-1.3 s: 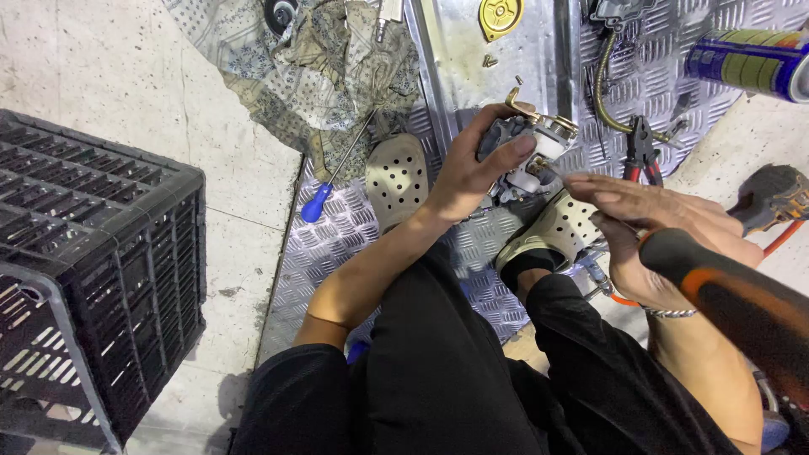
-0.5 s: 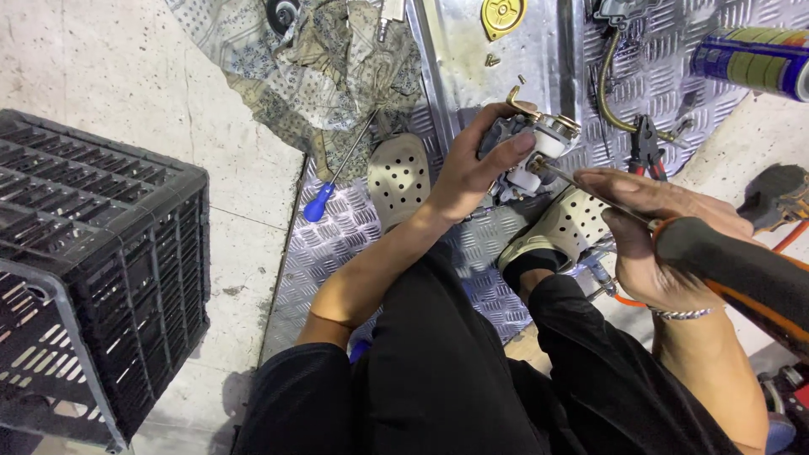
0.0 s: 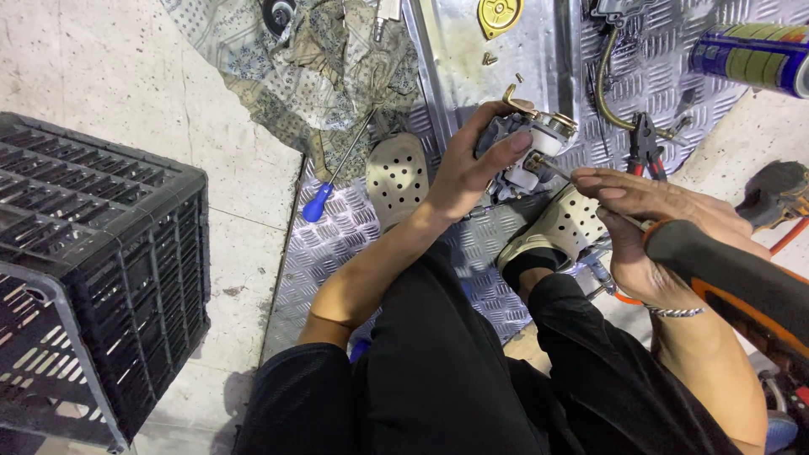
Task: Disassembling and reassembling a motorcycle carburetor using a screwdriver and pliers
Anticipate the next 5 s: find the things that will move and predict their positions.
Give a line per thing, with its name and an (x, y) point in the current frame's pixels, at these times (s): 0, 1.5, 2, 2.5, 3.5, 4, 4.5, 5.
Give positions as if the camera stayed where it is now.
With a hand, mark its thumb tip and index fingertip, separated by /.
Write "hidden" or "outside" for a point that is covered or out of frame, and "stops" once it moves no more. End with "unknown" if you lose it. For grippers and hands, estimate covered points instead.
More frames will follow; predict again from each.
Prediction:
carburetor body with brass lever: (525, 152) (526, 154) (526, 154) (527, 155) (491, 124) (466, 109) (466, 83) (463, 78)
orange and black screwdriver: (689, 252) (675, 240) (687, 238) (687, 239) (660, 312) (600, 242) (570, 233) (571, 234)
left hand: (522, 149)/(526, 109) (525, 150)/(527, 112) (524, 151)/(527, 111) (524, 151)/(529, 115) (486, 125)/(486, 85) (448, 95)/(459, 54) (461, 80)/(454, 28) (467, 87)/(447, 30)
right hand: (588, 198)/(612, 208) (573, 188)/(598, 195) (586, 188)/(611, 201) (584, 190)/(609, 203) (613, 264)/(614, 254) (590, 270)/(572, 205) (559, 251)/(561, 201) (559, 251)/(565, 197)

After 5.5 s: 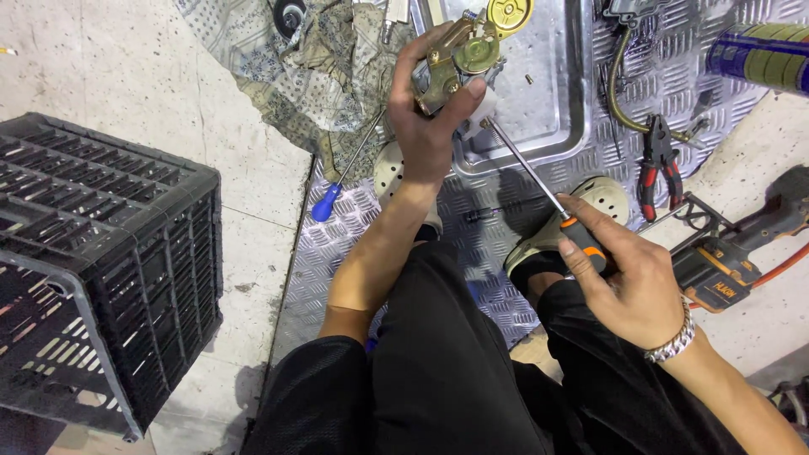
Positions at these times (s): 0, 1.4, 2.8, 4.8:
carburetor body with brass lever: (458, 73) (452, 92) (558, 134) (497, 137)
orange and black screwdriver: (576, 234) (574, 244) (535, 187) (535, 187)
float bowl with yellow hose: (628, 9) (628, 9) (628, 9) (740, 315)
left hand: (479, 90)/(446, 29) (477, 110)/(433, 53) (522, 115)/(544, 111) (447, 96)/(523, 91)
right hand: (567, 250)/(570, 197) (570, 255)/(572, 237) (591, 159)/(583, 133) (737, 381)/(741, 337)

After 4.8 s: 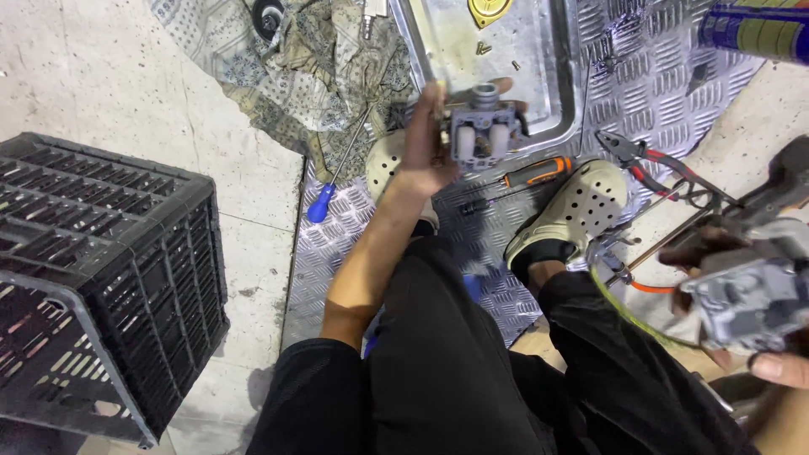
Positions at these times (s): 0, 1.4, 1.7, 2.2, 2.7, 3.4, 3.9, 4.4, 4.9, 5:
carburetor body with brass lever: (482, 128) (499, 121) (507, 125) (509, 149) (507, 154) (507, 152) (524, 143) (523, 158) (519, 152) (516, 152)
float bowl with yellow hose: (746, 297) (568, 149) (568, 149) (582, 185) (537, 170) (531, 170) (560, 164) (583, 155) (572, 150) (571, 150)
left hand: (428, 89)/(506, 78) (461, 119)/(492, 62) (473, 111)/(505, 63) (481, 102)/(507, 100) (491, 110)/(510, 94) (490, 104)/(533, 123) (494, 116)/(524, 96) (486, 131)/(524, 142) (487, 120)/(499, 145) (484, 119)/(500, 142)
right hand: (745, 364)/(749, 318) (545, 189)/(602, 145) (542, 190)/(605, 142) (597, 196)/(603, 149) (581, 173)/(538, 153) (582, 175)/(525, 155) (604, 176)/(558, 125) (597, 204)/(594, 117) (569, 198)/(584, 118) (567, 199)/(581, 117)

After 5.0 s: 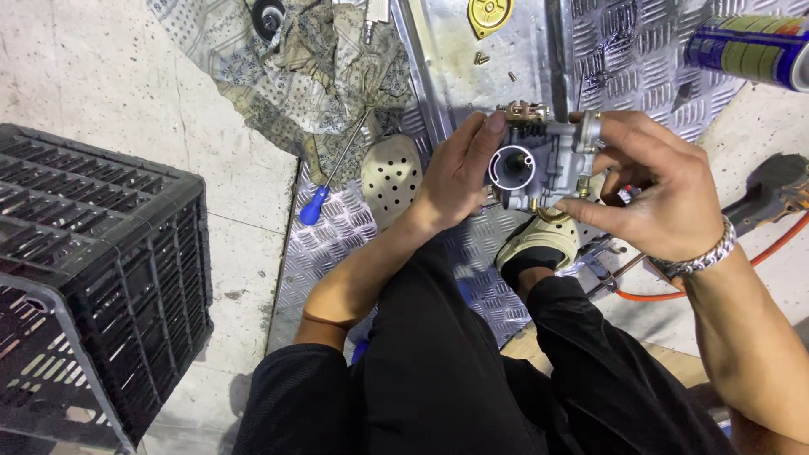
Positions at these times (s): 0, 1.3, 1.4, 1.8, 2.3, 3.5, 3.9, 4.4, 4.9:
carburetor body with brass lever: (521, 161) (517, 158) (519, 160) (537, 169) (547, 158) (585, 161) (593, 157) (593, 154) (582, 158)
float bowl with yellow hose: (575, 161) (569, 174) (571, 179) (564, 204) (565, 180) (596, 174) (597, 170) (590, 169) (580, 171)
small brass screw: (483, 61) (483, 61) (483, 61) (483, 61) (483, 61) (495, 52) (499, 92) (559, 168) hidden
left hand: (491, 127)/(504, 150) (557, 199)/(500, 111) (556, 200)/(507, 114) (551, 235)/(551, 128) (526, 174)/(541, 119) (484, 53)/(484, 47) (483, 96)/(480, 95) (542, 177)/(535, 169) (502, 122)/(490, 113)
right hand: (569, 208)/(585, 129) (550, 216)/(588, 124) (564, 218)/(578, 125) (569, 245)/(564, 164) (586, 200)/(569, 164) (620, 194)/(588, 155) (609, 196)/(594, 149) (583, 196)/(604, 155) (585, 193)/(588, 150)

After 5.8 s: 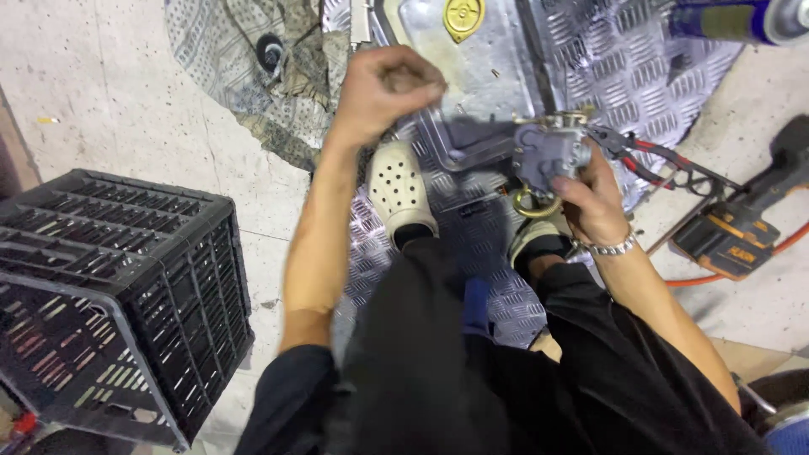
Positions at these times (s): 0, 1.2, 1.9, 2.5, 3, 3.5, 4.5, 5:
carburetor body with brass lever: (547, 148) (540, 177) (557, 167) (557, 168) (559, 174) (557, 160) (508, 88) (522, 109)
float bowl with yellow hose: (549, 161) (531, 202) (550, 192) (546, 191) (541, 199) (547, 183) (495, 112) (513, 134)
black screwdriver bit with socket adapter: (481, 204) (481, 204) (481, 204) (481, 204) hidden hidden (469, 200) (517, 232)
small brass screw: (494, 73) (494, 73) (494, 73) (550, 133) (562, 175) hidden hidden hidden
left hand: (433, 97)/(430, 78) (536, 199)/(540, 128) (503, 102)/(503, 80) (540, 133)/(527, 123) (552, 181)/(554, 173) (521, 190)/(547, 98) (485, 146)/(463, 60) (508, 169)/(490, 57)
right hand: (556, 185)/(559, 137) (511, 236)/(543, 156) (543, 224)/(577, 140) (538, 221)/(583, 137) (522, 225)/(579, 142) (535, 216)/(574, 131) (491, 204)/(491, 194) (551, 248)/(539, 229)

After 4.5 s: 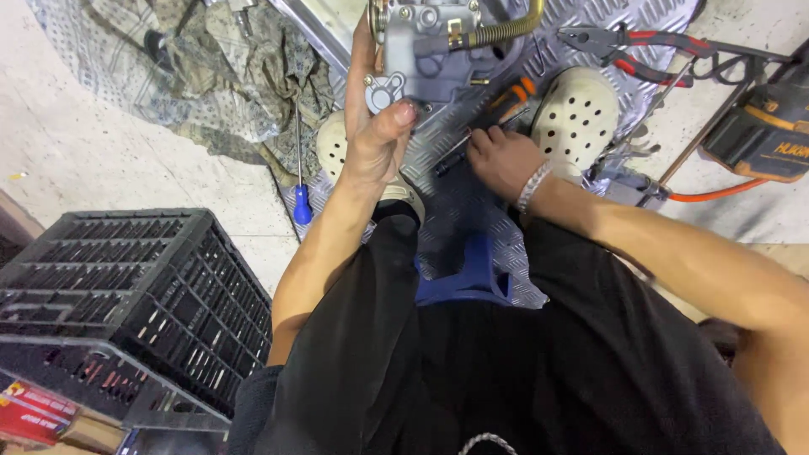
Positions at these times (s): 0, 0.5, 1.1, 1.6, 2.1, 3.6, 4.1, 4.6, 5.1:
carburetor body with brass lever: (430, 35) (448, 59) (473, 101) (470, 100) (472, 98) (477, 107) (471, 106) (464, 119) (475, 129)
float bowl with yellow hose: (423, 70) (446, 91) (496, 111) (493, 109) (492, 108) (505, 117) (500, 121) (492, 134) (502, 147)
black screwdriver bit with socket adapter: (453, 161) (493, 193) (710, 122) (703, 104) (601, 182) (629, 209) (607, 210) (639, 269) (650, 310)
left hand: (414, 118)/(377, 15) (451, 134)/(394, 6) (493, 174)/(446, 29) (493, 171)/(441, 31) (502, 172)/(440, 33) (507, 182)/(446, 44) (506, 183)/(444, 42) (515, 188)/(422, 48) (505, 209)/(440, 54)
right hand: (479, 158)/(477, 147) (540, 200)/(520, 183) (578, 100)/(592, 96) (573, 91)/(583, 85) (537, 143)/(523, 133) (551, 141)/(565, 143) (537, 154)/(559, 147) (548, 204)/(566, 186) (562, 203)/(568, 193)

